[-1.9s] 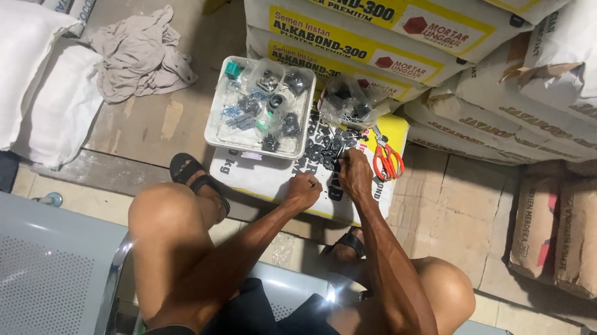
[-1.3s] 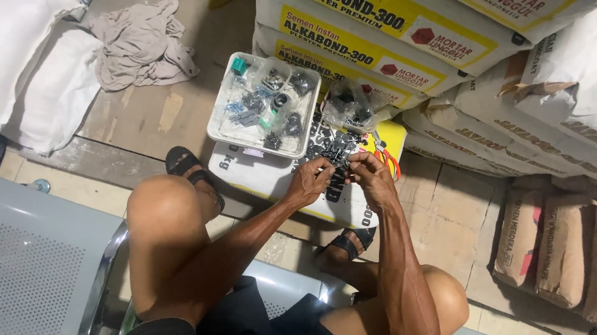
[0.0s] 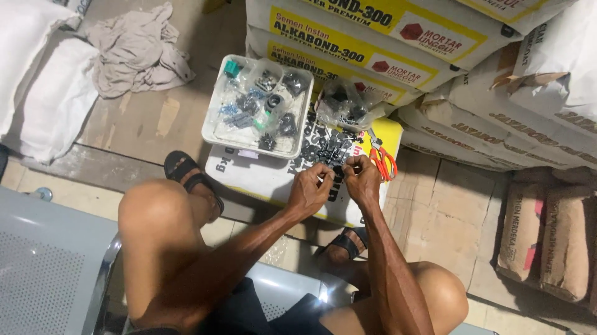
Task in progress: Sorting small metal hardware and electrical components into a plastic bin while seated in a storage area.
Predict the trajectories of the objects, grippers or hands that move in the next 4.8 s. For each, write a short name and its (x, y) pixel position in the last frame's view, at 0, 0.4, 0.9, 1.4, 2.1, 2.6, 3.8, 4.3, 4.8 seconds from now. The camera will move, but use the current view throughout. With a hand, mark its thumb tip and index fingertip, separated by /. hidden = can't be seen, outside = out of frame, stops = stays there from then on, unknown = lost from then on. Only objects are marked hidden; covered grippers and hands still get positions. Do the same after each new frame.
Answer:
left hand: (329, 176)/(332, 176) (317, 178)/(314, 172) (317, 182)/(316, 175) (320, 190)/(323, 187) stops
right hand: (344, 168)/(347, 164) (337, 175)/(337, 173) (344, 172)/(343, 166) (352, 167)/(353, 164) (347, 178)/(348, 177) stops

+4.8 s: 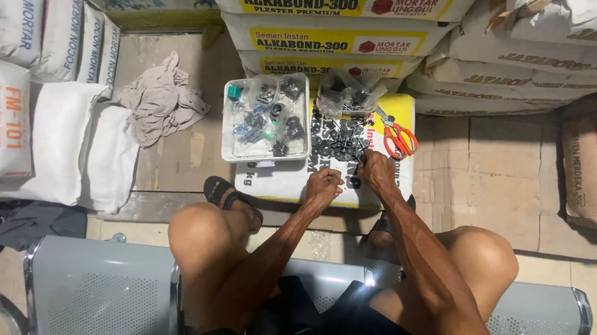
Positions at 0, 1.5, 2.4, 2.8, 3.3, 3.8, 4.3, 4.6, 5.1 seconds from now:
small black cable clip: hidden hidden (341, 162) (340, 146) (352, 144) (350, 142) (351, 139) stops
left hand: (338, 178)/(341, 176) (341, 174)/(343, 177) (344, 166)/(345, 163) (343, 148)/(342, 143) (347, 139)/(348, 138) (345, 141)/(346, 141) (348, 141)/(348, 140) (346, 140)/(347, 139) (345, 135)/(348, 136)
right hand: (361, 164)/(364, 164) (365, 162)/(365, 163) (364, 156)/(364, 155) (363, 149)/(362, 148) (359, 146)/(359, 147) (358, 144)/(356, 133) (354, 145)/(353, 135) (355, 143)/(352, 134) (362, 139)/(360, 130)

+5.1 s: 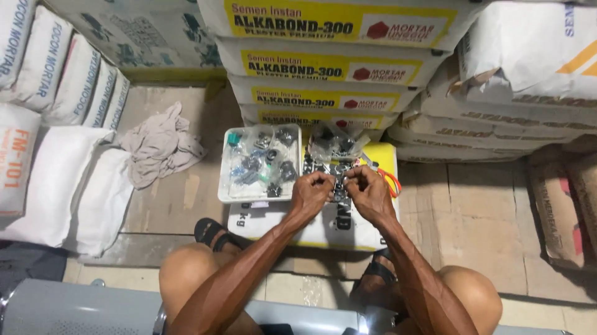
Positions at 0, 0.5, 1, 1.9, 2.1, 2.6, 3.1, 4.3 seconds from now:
small black cable clip: (334, 181) (327, 178) (335, 194) (332, 196) hidden hidden hidden hidden
left hand: (330, 180)/(333, 180) (326, 177)/(329, 177) (336, 189)/(335, 188) (330, 192)/(331, 194) (315, 186)/(317, 189) (326, 203)/(329, 203) (332, 208)/(333, 206) (334, 187)/(335, 189)
right hand: (345, 183)/(343, 175) (347, 182)/(345, 175) (338, 201)/(336, 194) (338, 200)/(338, 193) (340, 212)/(344, 209) (346, 201)/(347, 198) (348, 195)/(352, 191) (341, 196)/(343, 192)

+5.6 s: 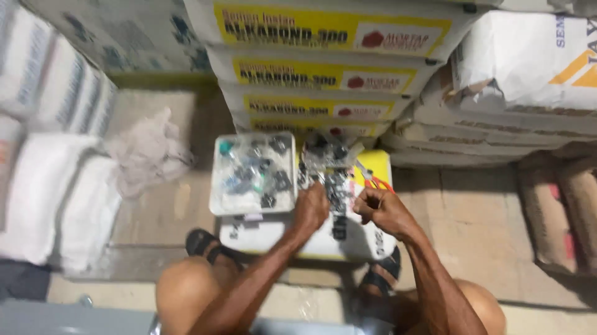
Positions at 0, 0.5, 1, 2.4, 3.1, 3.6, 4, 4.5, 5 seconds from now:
small black cable clip: hidden hidden hidden hidden hidden (317, 207) (317, 199) (316, 186) (324, 195)
small metal nail: hidden hidden hidden hidden hidden (339, 190) (338, 192) (334, 188) (327, 196)
left hand: (320, 196)/(320, 194) (313, 212)/(317, 216) (313, 211)/(315, 212) (317, 197)/(319, 198) (314, 214)/(315, 211) (320, 215)/(319, 209) (318, 213)/(316, 213) (318, 192)/(316, 186) (320, 192)/(318, 187)
right hand: (350, 212)/(349, 210) (337, 201)/(336, 194) (329, 205)/(332, 201) (354, 201)/(354, 196) (338, 212)/(337, 206) (343, 196)/(338, 188) (344, 198)/(340, 193) (338, 206)/(337, 190) (331, 204)/(327, 196)

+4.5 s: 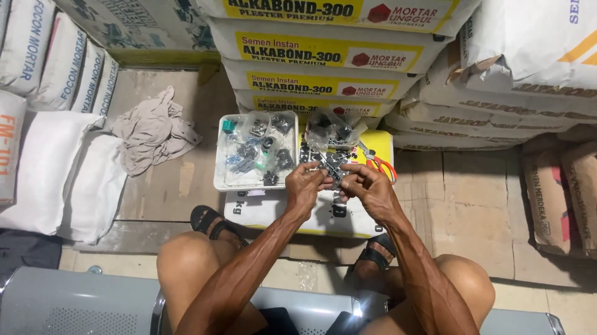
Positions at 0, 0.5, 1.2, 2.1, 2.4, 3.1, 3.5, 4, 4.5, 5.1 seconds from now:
small black cable clip: (322, 167) (330, 175) (336, 169) (323, 178) hidden hidden hidden hidden hidden hidden
small black cable clip: hidden hidden hidden hidden hidden (320, 182) (322, 170) (326, 170) (330, 166) (317, 172)
left hand: (324, 172)/(322, 167) (326, 172)/(324, 168) (332, 173)/(337, 168) (320, 182)/(321, 182) (314, 197)/(316, 196) (322, 184)/(323, 185) (314, 165)/(317, 165) (321, 170)/(324, 168) (322, 171)/(326, 165) (317, 178)/(318, 178)
right hand: (343, 185)/(342, 170) (337, 183)/(332, 175) (343, 172)/(344, 169) (335, 184)/(336, 183) (336, 182)/(335, 182) (346, 177)/(341, 169) (336, 180)/(329, 171) (334, 179)/(328, 170) (337, 171)/(336, 166) (352, 188)/(349, 182)

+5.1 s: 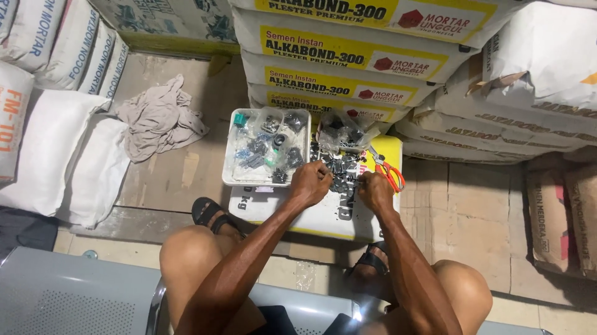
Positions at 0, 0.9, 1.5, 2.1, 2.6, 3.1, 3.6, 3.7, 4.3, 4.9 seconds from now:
small black cable clip: hidden hidden (335, 177) (337, 179) (348, 174) hidden hidden hidden hidden hidden
left hand: (328, 177)/(330, 177) (330, 193)/(330, 193) (333, 177)/(332, 173) (333, 177)/(333, 174) (340, 175)/(347, 172) (329, 211)/(328, 202) (331, 226)/(334, 218) (332, 225)/(335, 217) (347, 173)/(347, 175) (342, 179)/(343, 180)
right hand: (361, 189)/(358, 183) (357, 185)/(354, 181) (352, 186)/(349, 176) (346, 188)/(341, 181) (349, 178)/(349, 171) (359, 173)/(359, 166) (356, 189)/(355, 183) (357, 190)/(356, 184) (358, 175)/(354, 172) (349, 183)/(349, 178)

